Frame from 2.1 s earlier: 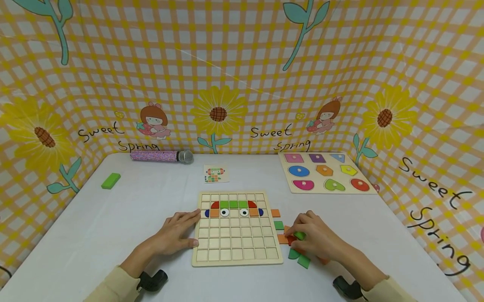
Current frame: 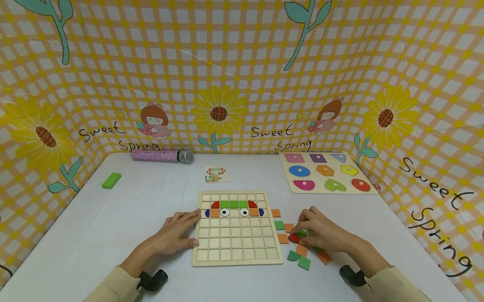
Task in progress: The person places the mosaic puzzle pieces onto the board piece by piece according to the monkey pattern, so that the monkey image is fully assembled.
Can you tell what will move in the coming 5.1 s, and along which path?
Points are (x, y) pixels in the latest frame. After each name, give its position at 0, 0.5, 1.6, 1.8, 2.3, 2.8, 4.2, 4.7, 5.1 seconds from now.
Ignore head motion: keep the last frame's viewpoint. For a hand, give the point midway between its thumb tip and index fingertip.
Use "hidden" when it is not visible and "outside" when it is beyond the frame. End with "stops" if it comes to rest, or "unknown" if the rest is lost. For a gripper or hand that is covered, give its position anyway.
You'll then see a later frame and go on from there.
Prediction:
red quarter-circle tile: (294, 238) (268, 233) (215, 218) stops
right hand: (306, 238) (281, 234) (229, 218) (229, 220) (229, 223) (229, 222) (291, 224) (311, 232) (314, 235)

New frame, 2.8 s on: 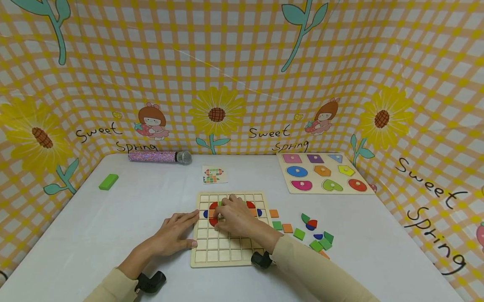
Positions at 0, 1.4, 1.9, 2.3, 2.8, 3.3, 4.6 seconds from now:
light green square tile: (299, 234) (299, 234) (299, 234) (299, 233) (299, 232) (278, 227) (224, 222)
right hand: (227, 223) (289, 224) (308, 232) (312, 234) (313, 233) (294, 227) (241, 221)

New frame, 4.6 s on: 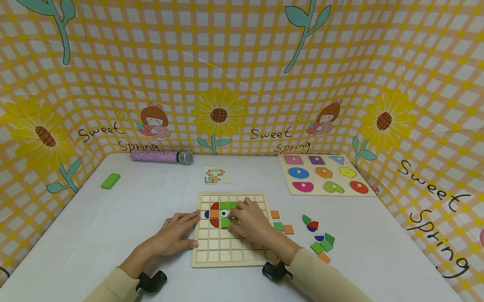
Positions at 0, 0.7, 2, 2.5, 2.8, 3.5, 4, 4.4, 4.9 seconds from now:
dark green square tile: (303, 265) (303, 265) (303, 265) (303, 265) (303, 265) (303, 265) (303, 265) (303, 264) (295, 253)
right hand: (242, 222) (240, 221) (243, 218) (246, 215) (259, 217) (308, 233) (318, 260) (316, 264) (309, 252)

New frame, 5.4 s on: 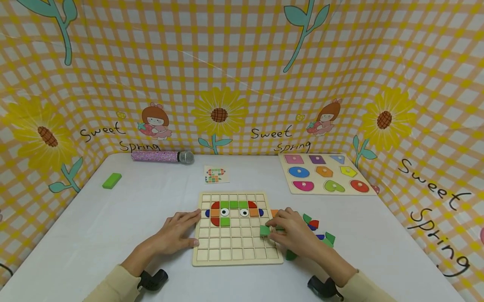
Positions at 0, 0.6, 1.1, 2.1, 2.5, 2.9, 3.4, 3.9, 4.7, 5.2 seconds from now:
dark green square tile: (265, 231) (248, 221) stops
right hand: (279, 230) (262, 220) (260, 220) (269, 213) (292, 211) (322, 216) (333, 218) (326, 221) stops

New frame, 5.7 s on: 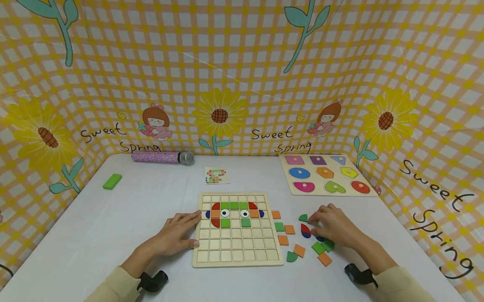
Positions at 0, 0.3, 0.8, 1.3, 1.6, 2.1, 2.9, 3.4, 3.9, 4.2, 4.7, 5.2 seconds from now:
red quarter-circle tile: (306, 229) (304, 228) (303, 230) (292, 230) (278, 230) (261, 223) (255, 222) stops
right hand: (320, 226) (315, 226) (314, 230) (303, 229) (290, 230) (272, 222) (267, 220) (268, 219) (293, 214) (309, 216) (317, 218) (317, 218)

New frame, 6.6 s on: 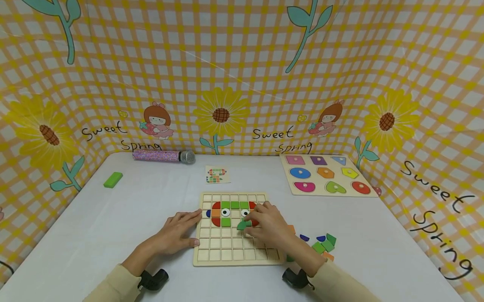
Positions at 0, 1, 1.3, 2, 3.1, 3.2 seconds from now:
dark green quarter-circle tile: (242, 226) (217, 232) stops
right hand: (257, 225) (232, 230) (232, 231) (234, 229) (296, 226) (298, 227)

